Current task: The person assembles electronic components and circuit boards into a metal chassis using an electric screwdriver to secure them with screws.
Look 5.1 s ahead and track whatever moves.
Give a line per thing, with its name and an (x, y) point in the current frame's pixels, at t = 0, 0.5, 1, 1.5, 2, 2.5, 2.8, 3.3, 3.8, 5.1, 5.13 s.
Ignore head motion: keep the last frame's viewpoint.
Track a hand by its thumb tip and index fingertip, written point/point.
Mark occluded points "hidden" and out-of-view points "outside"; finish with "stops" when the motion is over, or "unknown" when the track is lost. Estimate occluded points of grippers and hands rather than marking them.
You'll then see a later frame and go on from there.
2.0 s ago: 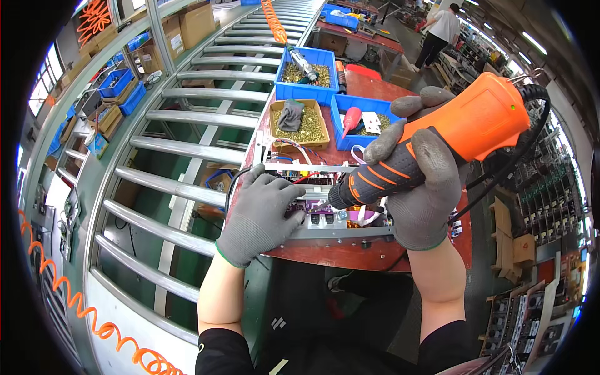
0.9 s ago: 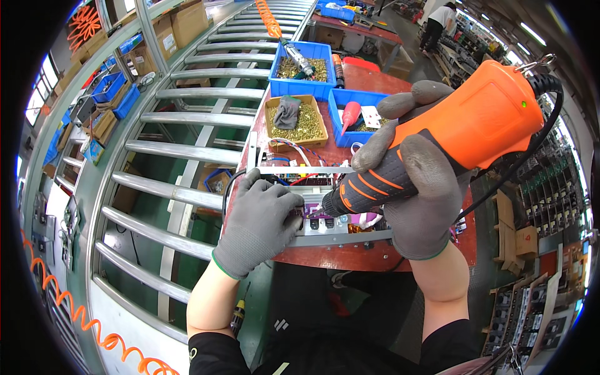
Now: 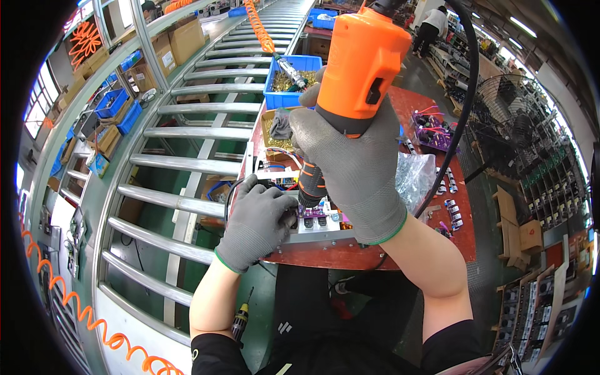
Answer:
orange and black electric screwdriver: (345, 114) (348, 113) (341, 115) (331, 119) (332, 122) (331, 124) (329, 125) (326, 134) (399, 118) (482, 298) (481, 298)
left hand: (290, 219)/(291, 207) (290, 219)/(293, 204) (289, 218)/(291, 203) (290, 219)/(291, 204) (289, 219)/(292, 205) (290, 216)/(290, 203) (288, 217)/(291, 203) (290, 214)/(289, 205) (290, 215)/(289, 202) (304, 225)/(303, 204) (313, 236)/(312, 217)
right hand: (295, 118)/(313, 90) (293, 113)/(316, 93) (288, 118)/(310, 100) (283, 119)/(303, 97) (283, 123)/(303, 100) (281, 129)/(303, 102) (282, 126)/(304, 101) (284, 129)/(306, 102) (344, 105)/(354, 62) (496, 300)/(494, 294) (495, 299)/(493, 293)

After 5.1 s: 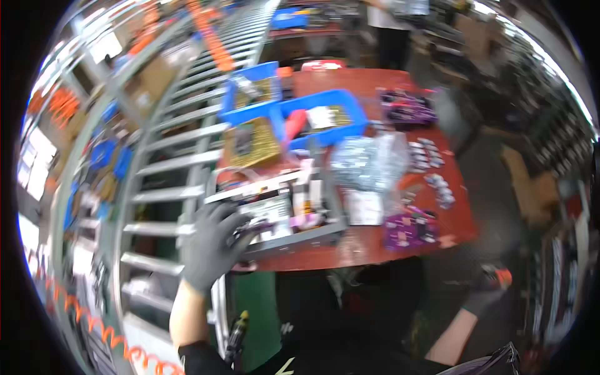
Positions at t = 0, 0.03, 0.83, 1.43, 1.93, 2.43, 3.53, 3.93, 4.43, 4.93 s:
orange and black electric screwdriver: (489, 277) (488, 278) (356, 301) (318, 319) (340, 314) (312, 326) stops
left hand: (254, 235)/(248, 217) (261, 245)/(256, 228) (329, 305)/(330, 302) (285, 326)/(282, 325) (308, 318)/(299, 311) (339, 290)/(341, 281) (254, 255)/(259, 239) stops
right hand: (506, 279)/(503, 272) (505, 278)/(502, 271) (408, 284)/(395, 282) (355, 309)/(345, 310) (350, 310)/(350, 306) (314, 293)/(313, 285) (289, 247)/(283, 232) (285, 249)/(285, 234) (287, 248)/(283, 235) (286, 247)/(280, 232)

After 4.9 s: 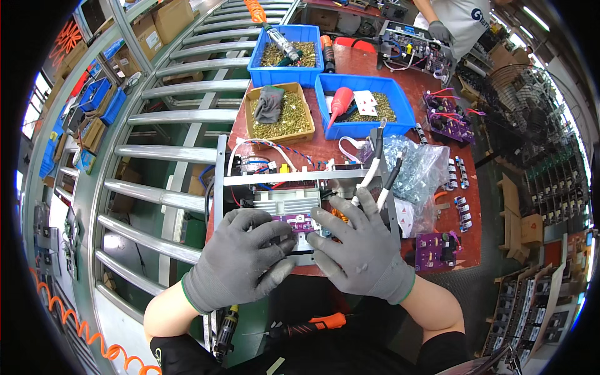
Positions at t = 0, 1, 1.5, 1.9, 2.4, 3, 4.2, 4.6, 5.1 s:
right hand: (321, 257)/(316, 239) (319, 257)/(317, 237) (319, 259)/(319, 239) (320, 256)/(320, 239) (323, 249)/(317, 232) (310, 249)/(311, 234) (311, 252)/(299, 239) (311, 251)/(314, 227) (323, 246)/(317, 229)

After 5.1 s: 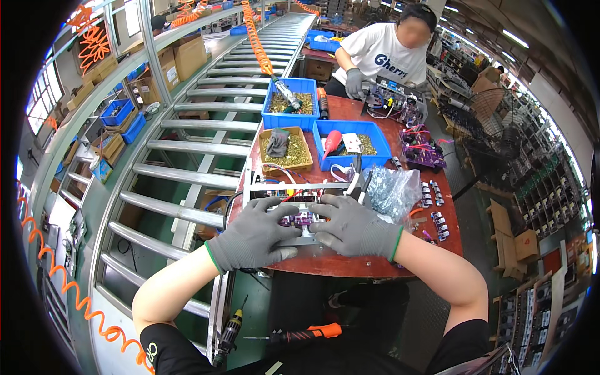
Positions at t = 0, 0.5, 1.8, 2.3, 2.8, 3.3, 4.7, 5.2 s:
left hand: (293, 254)/(299, 233) (281, 238)/(289, 220) (272, 256)/(273, 236) (273, 254)/(273, 234) (274, 256)/(274, 236) (273, 254)/(272, 235) (272, 256)/(268, 239) (292, 258)/(297, 233)
right hand: (320, 237)/(315, 228) (316, 235)/(320, 231) (299, 242)/(290, 232) (296, 241)/(287, 231) (299, 239)/(290, 233) (297, 239)/(292, 231) (293, 241)/(286, 233) (326, 242)/(320, 223)

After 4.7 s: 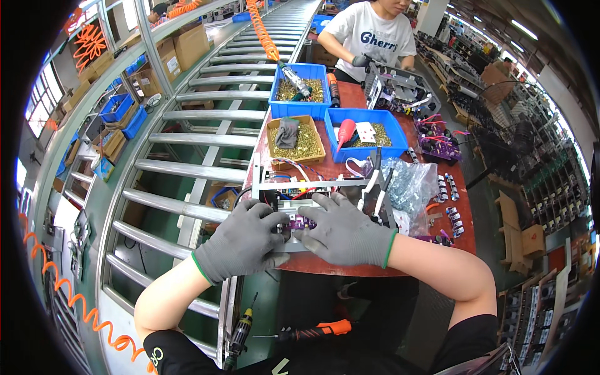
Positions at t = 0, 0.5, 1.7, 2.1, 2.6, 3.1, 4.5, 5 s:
left hand: (284, 260)/(279, 242) (306, 263)/(312, 235) (306, 264)/(314, 239) (304, 261)/(314, 236) (304, 258)/(314, 234) (299, 257)/(307, 238) (300, 258)/(307, 238) (304, 262)/(312, 237)
right hand: (306, 243)/(299, 234) (342, 244)/(336, 223) (334, 257)/(338, 242) (334, 252)/(332, 236) (326, 245)/(329, 233) (322, 240)/(330, 236) (318, 244)/(326, 239) (319, 247)/(330, 236)

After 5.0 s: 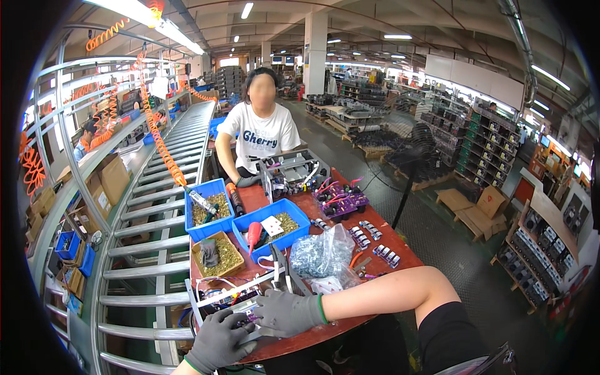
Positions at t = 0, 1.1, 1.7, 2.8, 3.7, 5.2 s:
orange and black electric screwdriver: outside outside outside outside (397, 333) (463, 307)
left hand: (257, 348)/(254, 328) (234, 349)/(232, 335) (243, 353)/(233, 336) outside (378, 355)/(366, 342) (311, 250)/(308, 250)
right hand: (262, 333)/(270, 322) (255, 337)/(246, 326) (254, 343)/(246, 330) outside (403, 353)/(402, 343) (465, 308)/(463, 296)

